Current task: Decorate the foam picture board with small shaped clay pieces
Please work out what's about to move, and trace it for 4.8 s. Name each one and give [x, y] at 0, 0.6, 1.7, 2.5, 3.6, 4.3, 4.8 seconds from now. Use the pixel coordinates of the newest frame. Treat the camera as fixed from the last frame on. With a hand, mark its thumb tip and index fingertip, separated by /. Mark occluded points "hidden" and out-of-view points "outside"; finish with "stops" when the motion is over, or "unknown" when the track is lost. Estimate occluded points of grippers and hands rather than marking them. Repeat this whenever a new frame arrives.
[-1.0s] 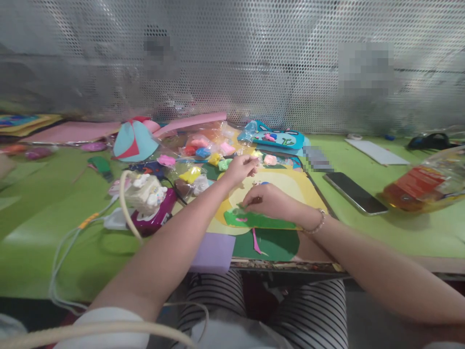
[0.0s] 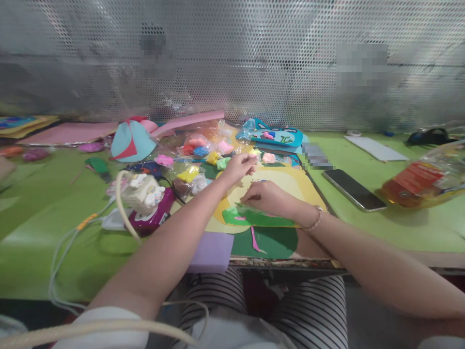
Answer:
left hand: [259, 157]/[255, 165] [260, 157]/[254, 165] [257, 158]/[255, 165] [259, 158]/[255, 166] [269, 163]/[261, 172] stops
right hand: [249, 201]/[241, 206] [257, 201]/[249, 208] [252, 205]/[244, 211] [255, 205]/[241, 206] [263, 170]/[268, 177] [258, 173]/[263, 178] [263, 167]/[268, 179]

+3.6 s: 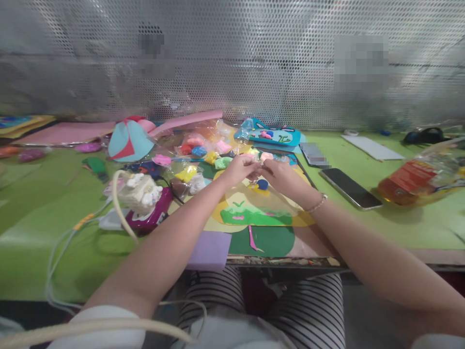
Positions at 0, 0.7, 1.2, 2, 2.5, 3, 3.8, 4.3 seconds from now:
left hand: [267, 162]/[259, 172] [267, 161]/[257, 175] [265, 160]/[257, 173] [260, 159]/[255, 166] [265, 161]/[259, 168] [256, 158]/[252, 158] [262, 162]/[257, 161] [259, 165]/[259, 160]
right hand: [261, 169]/[266, 176] [256, 172]/[261, 178] [261, 166]/[266, 178] [266, 155]/[264, 160] [261, 166]/[259, 168] [264, 159]/[264, 161] [263, 166]/[259, 169] [264, 163]/[264, 161]

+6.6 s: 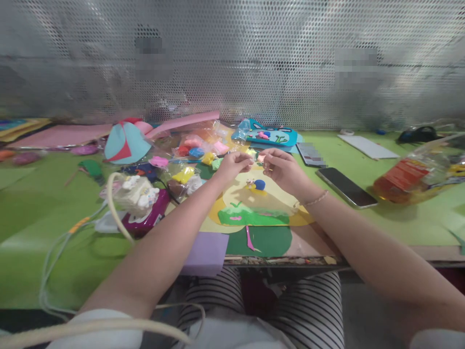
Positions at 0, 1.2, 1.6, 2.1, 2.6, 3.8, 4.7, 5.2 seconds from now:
thin green clay strip: [257, 156] [255, 158] [258, 157] [257, 169] [252, 177] [233, 205] [243, 187] [242, 181]
right hand: [264, 157]/[263, 156] [261, 160]/[258, 156] [263, 156]/[263, 163] [255, 172]/[262, 169] [250, 181]/[252, 176] [241, 207]/[232, 214] [245, 186]/[243, 187] [245, 185]/[240, 183]

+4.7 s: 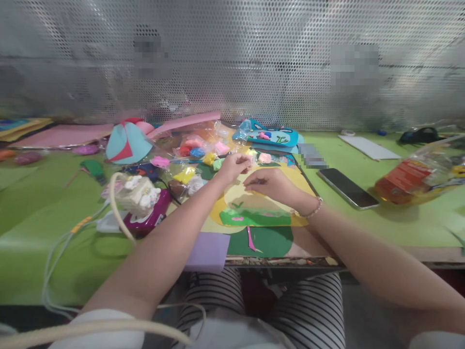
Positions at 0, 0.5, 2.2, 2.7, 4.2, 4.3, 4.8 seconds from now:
thin green clay strip: [244, 187] [243, 182] [248, 184] [251, 183] [247, 179] [246, 180] [235, 192]
right hand: [247, 187]/[244, 187] [246, 185]/[242, 184] [249, 182]/[251, 182] [249, 187]/[255, 183] [249, 189]/[250, 181] [249, 189]/[249, 181] [242, 196]/[235, 187]

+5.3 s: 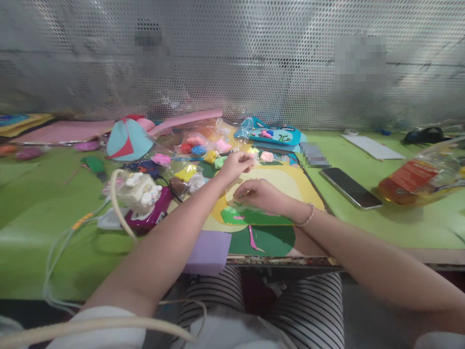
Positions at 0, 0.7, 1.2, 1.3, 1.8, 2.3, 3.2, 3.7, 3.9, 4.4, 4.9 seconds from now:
right hand: [240, 200]/[235, 200] [241, 202]/[234, 202] [241, 201]/[233, 202] [241, 200]/[234, 202] [244, 197]/[233, 201] [253, 193]/[239, 198] [247, 200]/[241, 202] [247, 203]/[237, 203] [245, 200]/[240, 203] [249, 204]/[244, 209] [251, 206]/[247, 213]

